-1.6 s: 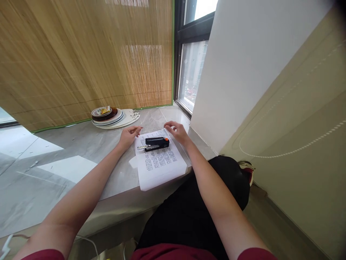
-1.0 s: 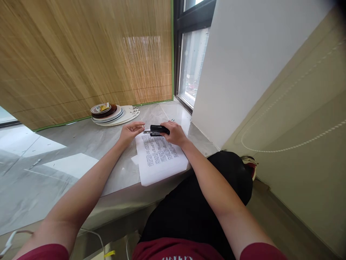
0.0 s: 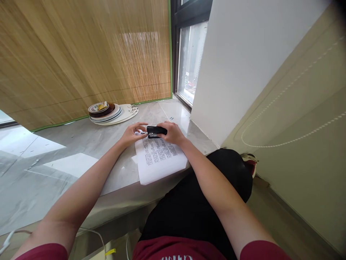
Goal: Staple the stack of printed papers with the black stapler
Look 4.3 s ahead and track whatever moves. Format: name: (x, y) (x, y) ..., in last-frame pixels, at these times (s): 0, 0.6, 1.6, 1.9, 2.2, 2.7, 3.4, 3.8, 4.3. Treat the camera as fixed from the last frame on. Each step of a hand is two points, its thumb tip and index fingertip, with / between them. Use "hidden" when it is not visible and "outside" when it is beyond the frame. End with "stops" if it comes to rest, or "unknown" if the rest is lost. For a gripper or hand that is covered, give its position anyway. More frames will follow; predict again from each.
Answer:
black stapler with orange button: (157, 131) (159, 128) (154, 137) (173, 132) (174, 133) (124, 146) (153, 138) (152, 136) (156, 130)
stack of printed papers: (159, 155) (159, 155) (159, 155) (177, 147) (177, 148) (126, 167) (155, 155) (158, 154) (158, 154)
left hand: (149, 135)/(149, 125) (147, 134)/(147, 125) (135, 120)/(137, 123) (136, 121)/(139, 124) (133, 119)/(135, 123) (101, 112)/(104, 116) (141, 132)/(145, 131) (140, 136)/(143, 138) (143, 137)/(148, 132)
right hand: (158, 135)/(156, 128) (160, 131)/(157, 125) (156, 140)/(154, 133) (172, 126)/(173, 126) (168, 125)/(167, 123) (122, 139)/(119, 137) (153, 133)/(145, 133) (150, 129)/(151, 130) (159, 132)/(155, 128)

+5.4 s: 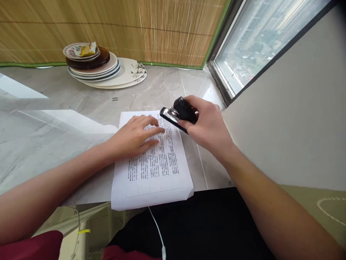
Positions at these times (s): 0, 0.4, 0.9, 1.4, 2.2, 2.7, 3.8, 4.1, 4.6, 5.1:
black stapler with orange button: (181, 114) (157, 136) (160, 134) (159, 133) (157, 137) (163, 118) (153, 137) stops
small strip of staples: hidden hidden hidden hidden hidden hidden hidden hidden (165, 98) (191, 101)
left hand: (159, 142)/(162, 132) (147, 128)/(153, 121) (147, 120)/(153, 116) (127, 90)/(116, 107) (118, 80)/(111, 103) (104, 73)/(137, 85) (132, 113)/(132, 99) (138, 110)/(136, 96) (129, 99)/(130, 92) (116, 106)/(124, 105)
right hand: (177, 115)/(178, 108) (160, 139)/(145, 126) (173, 128)/(178, 122) (180, 133)/(200, 115) (163, 130)/(173, 120) (161, 124)/(154, 111) (143, 138)/(143, 130) (141, 115)/(131, 111) (167, 103)/(165, 98) (196, 102)/(191, 101)

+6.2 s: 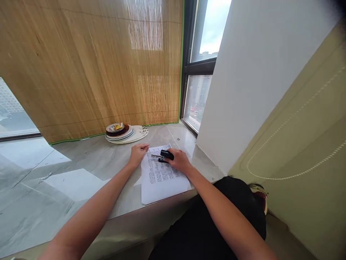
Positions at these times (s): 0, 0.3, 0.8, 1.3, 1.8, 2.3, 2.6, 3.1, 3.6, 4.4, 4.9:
black stapler with orange button: (167, 156) (167, 156) (167, 156) (167, 156) (169, 155) (169, 155) (168, 156) (168, 156) (173, 154) (169, 159) (182, 148)
small strip of staples: (146, 148) (149, 149) (155, 153) (156, 154) (155, 156) (155, 155) (157, 155) (157, 156) hidden hidden hidden
left hand: (148, 147)/(151, 146) (154, 150)/(154, 144) (159, 158)/(159, 152) (159, 158)/(159, 154) (159, 158)/(157, 157) (157, 157)/(156, 155) (159, 158)/(158, 154) (159, 159)/(158, 155) (159, 159)/(160, 152) (163, 162)/(161, 160) (163, 160)/(165, 156)
right hand: (166, 159)/(166, 154) (166, 159)/(166, 154) (166, 160)/(166, 155) (166, 160)/(167, 155) (167, 159)/(167, 155) (167, 159)/(168, 154) (167, 159)/(167, 155) (166, 160)/(167, 156) (170, 160)/(169, 153) (166, 165)/(166, 157) (178, 152)/(180, 147)

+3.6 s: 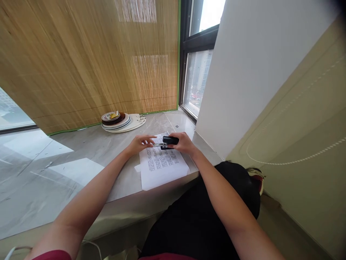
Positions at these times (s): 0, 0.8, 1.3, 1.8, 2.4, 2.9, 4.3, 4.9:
black stapler with orange button: (170, 142) (166, 146) (179, 135) (182, 139) (176, 141) (175, 142) (175, 141) (182, 137)
stack of printed papers: (162, 160) (162, 160) (162, 160) (159, 164) (162, 169) stops
left hand: (155, 146)/(157, 139) (160, 149)/(158, 148) (160, 147)/(162, 144) (162, 154)/(166, 147) (164, 161)/(172, 153) (164, 162)/(172, 153) (163, 160)/(171, 151) (163, 160)/(166, 150)
right hand: (167, 147)/(166, 140) (163, 152)/(163, 144) (175, 139)/(177, 134) (179, 143)/(178, 138) (172, 141)/(168, 139) (171, 143)/(166, 142) (177, 143)/(171, 137) (185, 140)/(183, 135)

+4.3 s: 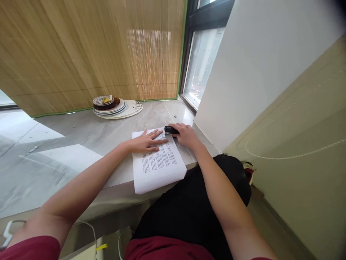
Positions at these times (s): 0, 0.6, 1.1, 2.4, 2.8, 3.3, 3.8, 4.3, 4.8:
black stapler with orange button: (172, 131) (180, 127) (177, 128) (176, 129) (175, 129) (175, 129) (175, 129) (175, 129) (174, 127)
stack of printed papers: (157, 159) (158, 158) (157, 158) (152, 164) stops
left hand: (159, 150)/(167, 141) (159, 150)/(163, 140) (158, 146)/(163, 134) (152, 137)/(156, 139) stops
right hand: (174, 133)/(168, 126) (182, 130)/(180, 125) (179, 131)/(177, 125) (177, 132)/(175, 126) (177, 132)/(175, 126) (177, 132)/(175, 127) (176, 132)/(175, 126) (177, 132)/(175, 127) (175, 131)/(172, 125)

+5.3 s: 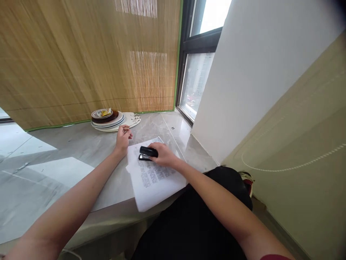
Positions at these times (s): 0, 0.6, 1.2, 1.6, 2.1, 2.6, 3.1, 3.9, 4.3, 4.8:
black stapler with orange button: (149, 153) (169, 147) (126, 160) (154, 151) stops
stack of printed papers: (155, 173) (170, 165) (125, 182) (154, 168) stops
left hand: (132, 131)/(129, 128) (131, 128)/(130, 129) (111, 123)/(111, 127) (135, 134)/(136, 136) (144, 145)/(148, 144) (142, 145)/(147, 144) (139, 141)/(143, 142) stops
right hand: (151, 157)/(147, 152) (161, 136)/(160, 132) (121, 153)/(118, 153) (150, 144)/(143, 144) (154, 160)/(154, 148) (159, 146)/(158, 147) (164, 143)/(163, 150) (165, 144)/(166, 152) (167, 141)/(165, 148) (165, 144)/(166, 152)

